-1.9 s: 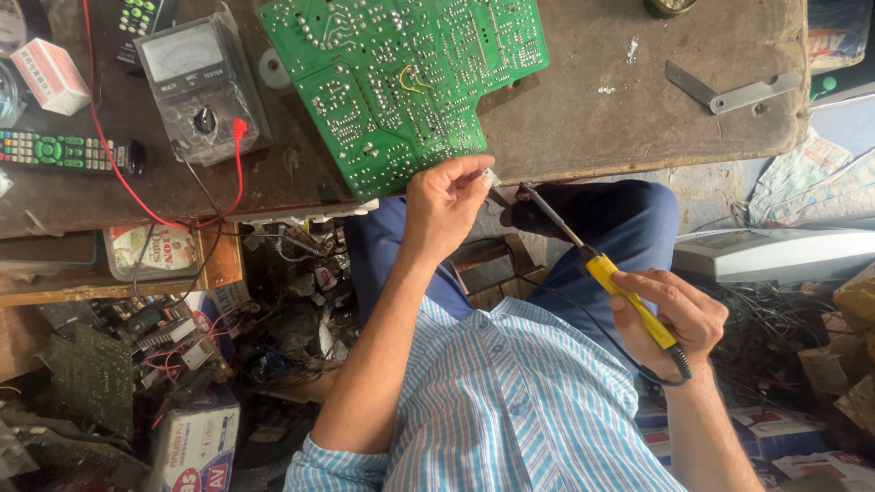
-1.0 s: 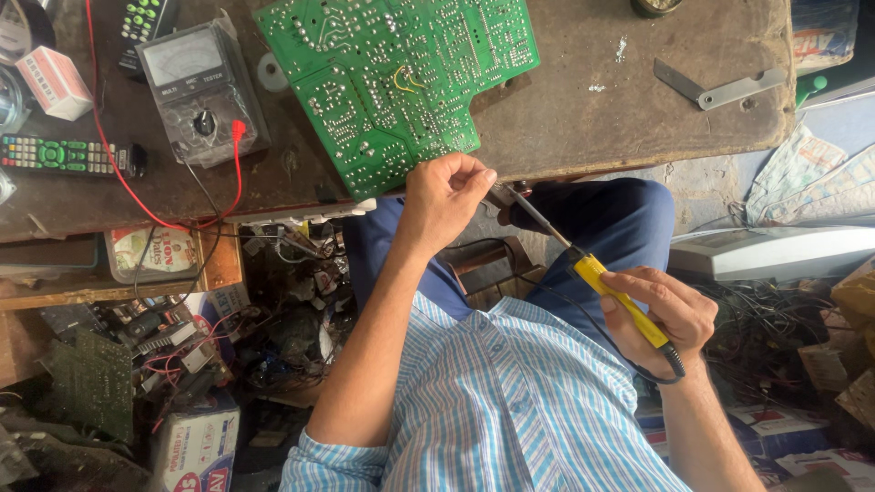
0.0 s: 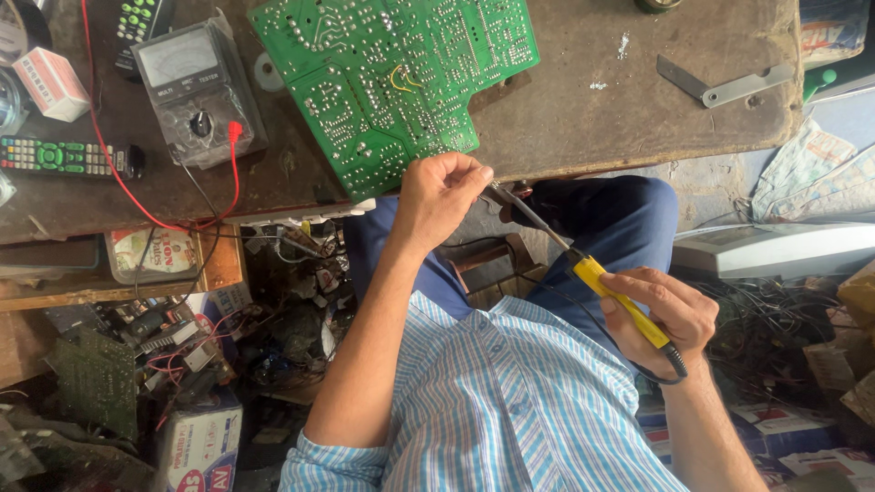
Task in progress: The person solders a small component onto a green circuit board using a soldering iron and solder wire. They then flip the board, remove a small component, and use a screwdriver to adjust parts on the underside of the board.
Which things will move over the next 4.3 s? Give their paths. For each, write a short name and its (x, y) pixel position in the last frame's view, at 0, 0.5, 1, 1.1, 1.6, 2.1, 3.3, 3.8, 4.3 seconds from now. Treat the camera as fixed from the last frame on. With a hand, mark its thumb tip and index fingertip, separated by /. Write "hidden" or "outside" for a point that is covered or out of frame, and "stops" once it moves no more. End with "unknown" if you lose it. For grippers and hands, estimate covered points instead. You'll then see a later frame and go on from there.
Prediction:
yellow soldering iron: (592, 275) (587, 274) (585, 273) (585, 271) (637, 252) (707, 253) hidden hidden hidden
small electronic component: (489, 179) (487, 182) (486, 184) (486, 183) (487, 180) hidden (396, 283) (430, 259) (525, 269)
left hand: (488, 171)/(486, 179) (486, 173)/(484, 182) (484, 174)/(483, 182) (485, 174)/(483, 182) (484, 170)/(478, 179) (473, 188)/(470, 191) (384, 284)/(390, 281) (423, 259)/(429, 254) (516, 258)/(514, 255)
right hand: (608, 290)/(610, 275) (603, 289)/(601, 274) (605, 288)/(604, 272) (604, 287)/(603, 272) (637, 289)/(652, 270) (683, 293)/(707, 281) (515, 159)/(528, 150) (527, 201)/(527, 194) (546, 277)/(538, 260)

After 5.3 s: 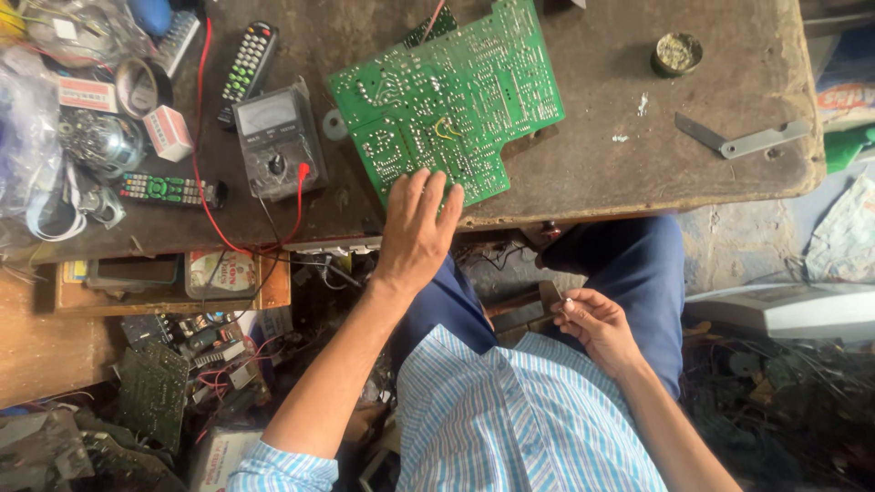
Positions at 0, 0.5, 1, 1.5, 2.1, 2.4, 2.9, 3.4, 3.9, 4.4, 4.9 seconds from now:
large green and brown circuit board: (444, 116) (446, 55) (339, 6) outside (397, 64) (461, 153) (494, 156) (494, 156) (493, 156) (496, 156) (484, 150)
small electronic component: (562, 306) (558, 306) (555, 297) (550, 296) (550, 310) (563, 311) (576, 288) (564, 223) (558, 216) (610, 260) (576, 243)
left hand: (449, 208)/(455, 183) (408, 100)/(417, 84) outside outside (326, 73)/(324, 69) (458, 222)/(451, 224) (530, 270)/(522, 247) (527, 255)/(519, 234) (523, 250)/(504, 207) (526, 238)/(507, 208) (530, 235)/(518, 214)
right hand: (564, 294)/(557, 285) (559, 293)/(553, 287) (557, 291)/(551, 285) (551, 292)/(546, 287) (554, 295)/(549, 289) (569, 305)/(566, 296) (591, 289)/(604, 247) (580, 227)/(572, 212) (574, 218)/(568, 210) (623, 256)/(616, 242) (588, 250)/(591, 224)

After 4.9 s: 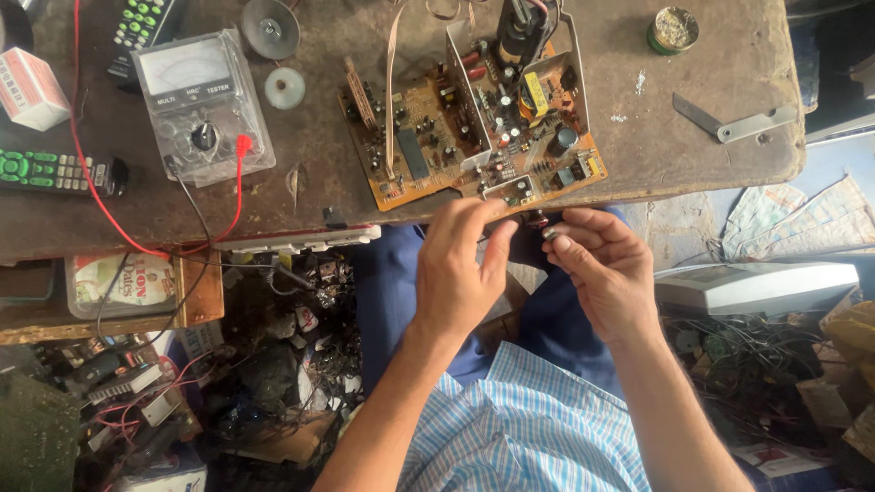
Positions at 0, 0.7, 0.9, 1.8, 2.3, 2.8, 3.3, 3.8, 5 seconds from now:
small electronic component: (552, 234) (540, 234) (542, 239) (514, 232) (506, 237) (491, 242) (495, 273) hidden hidden
left hand: (513, 226)/(502, 203) (538, 233)/(539, 223) (541, 228)/(542, 225) (504, 234)/(502, 227) (494, 235)/(491, 228) (479, 249)/(478, 242) (491, 278)/(488, 270) (479, 201)/(473, 195) (477, 194)/(466, 191)
right hand: (566, 241)/(567, 213) (553, 243)/(554, 221) (557, 253)/(551, 228) (527, 245)/(514, 235) (519, 248)/(506, 241) (502, 254)/(489, 248) (505, 281)/(491, 279) (514, 303)/(495, 290) (503, 305)/(489, 302)

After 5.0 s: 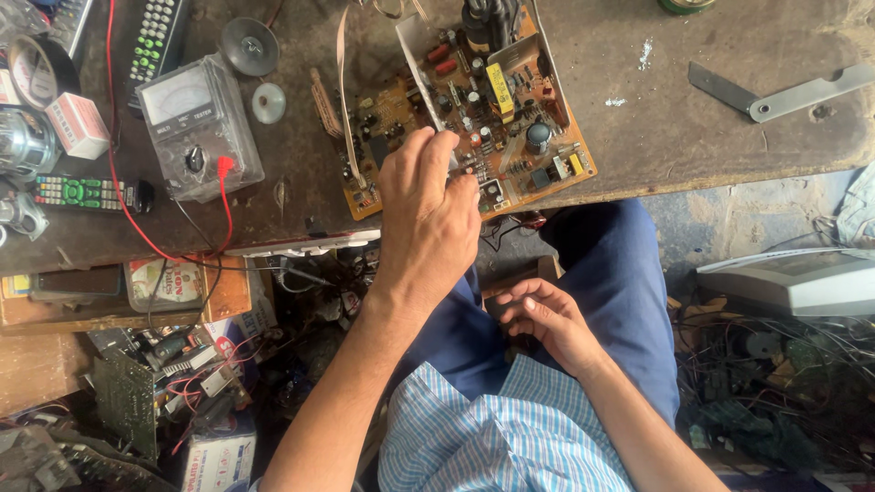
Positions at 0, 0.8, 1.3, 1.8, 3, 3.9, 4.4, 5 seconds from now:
wooden tool drawer: hidden hidden hidden hidden hidden (549, 203) (549, 268) (553, 266)
red-handled screwdriver: hidden hidden hidden hidden hidden hidden (576, 303) (627, 281)
left hand: (478, 190)/(466, 188) (471, 194)/(464, 196) (476, 202)/(466, 200) (469, 194)/(461, 196) (469, 192)/(461, 198) (436, 298)/(424, 290) (457, 327)/(443, 315) (486, 312)/(478, 312)
right hand: (528, 299)/(516, 295) (528, 299)/(516, 296) (527, 300)/(517, 298) (526, 300)/(518, 298) (543, 300)/(542, 280) (534, 248)/(526, 229) (603, 348)/(601, 322) (660, 302)/(681, 266)

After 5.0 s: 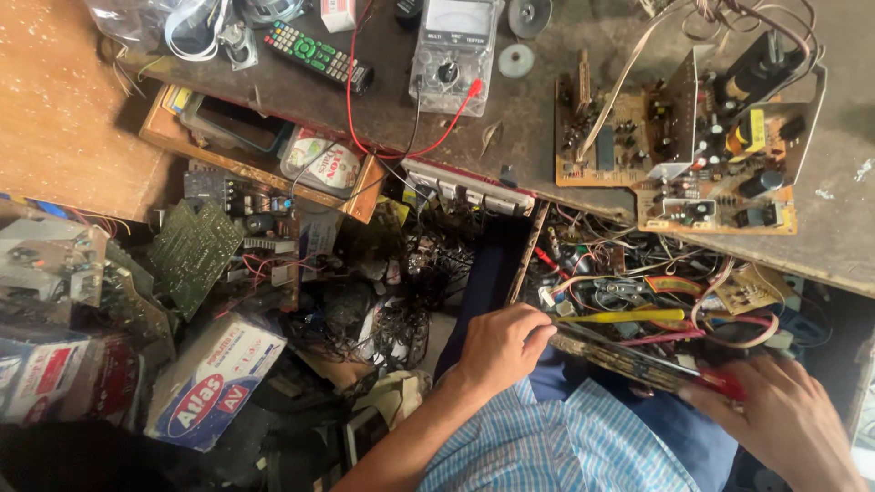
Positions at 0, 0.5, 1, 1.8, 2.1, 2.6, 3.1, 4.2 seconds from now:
red-handled screwdriver: (670, 366) (801, 400) (805, 336) (790, 390) (679, 416) (661, 404) (653, 403) (647, 363)
left hand: (554, 329)/(545, 325) (555, 325)/(548, 322) (428, 121)/(429, 115) (446, 127)/(447, 130) (612, 255)/(618, 249) (614, 245)/(623, 247) (620, 250)/(630, 254) (631, 226)/(631, 177)
right hand: (698, 398)/(727, 375) (788, 420)/(807, 419) (777, 380)/(788, 382) (751, 459)/(780, 450) (679, 484)/(717, 475) (664, 475)/(700, 464) (658, 472)/(686, 455) (647, 452)/(659, 423)

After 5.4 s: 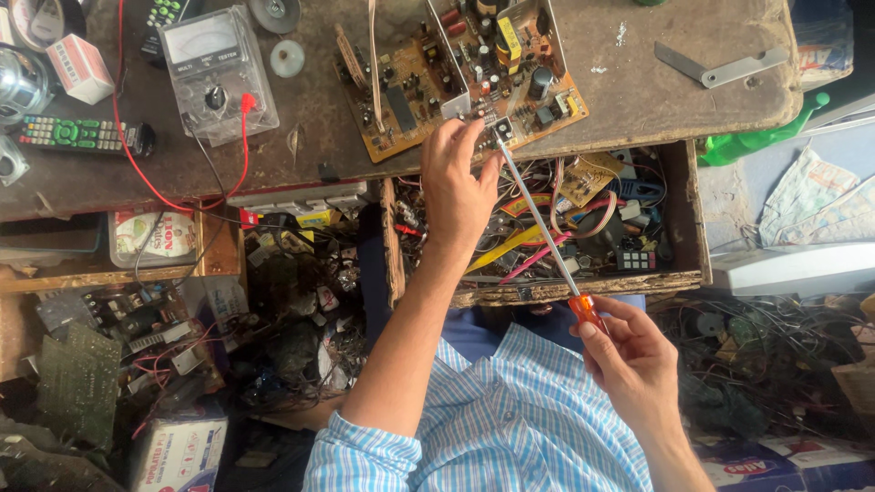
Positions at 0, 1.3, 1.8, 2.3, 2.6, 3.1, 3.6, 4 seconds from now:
red-handled screwdriver: (558, 260) (589, 265) (579, 266) (586, 267) (587, 269) (581, 274) (573, 266) (574, 263)
left hand: (501, 156)/(478, 121) (526, 167)/(507, 132) (522, 171)/(504, 133) (522, 170)/(501, 133) (522, 170)/(500, 132) (517, 167)/(499, 130) (508, 168)/(502, 122) (504, 169)/(509, 125)
right hand: (588, 329)/(588, 301) (620, 336)/(626, 316) (612, 329)/(598, 324) (619, 334)/(632, 313) (618, 335)/(628, 315) (606, 347)/(609, 326) (595, 337)/(623, 314) (599, 337)/(622, 300)

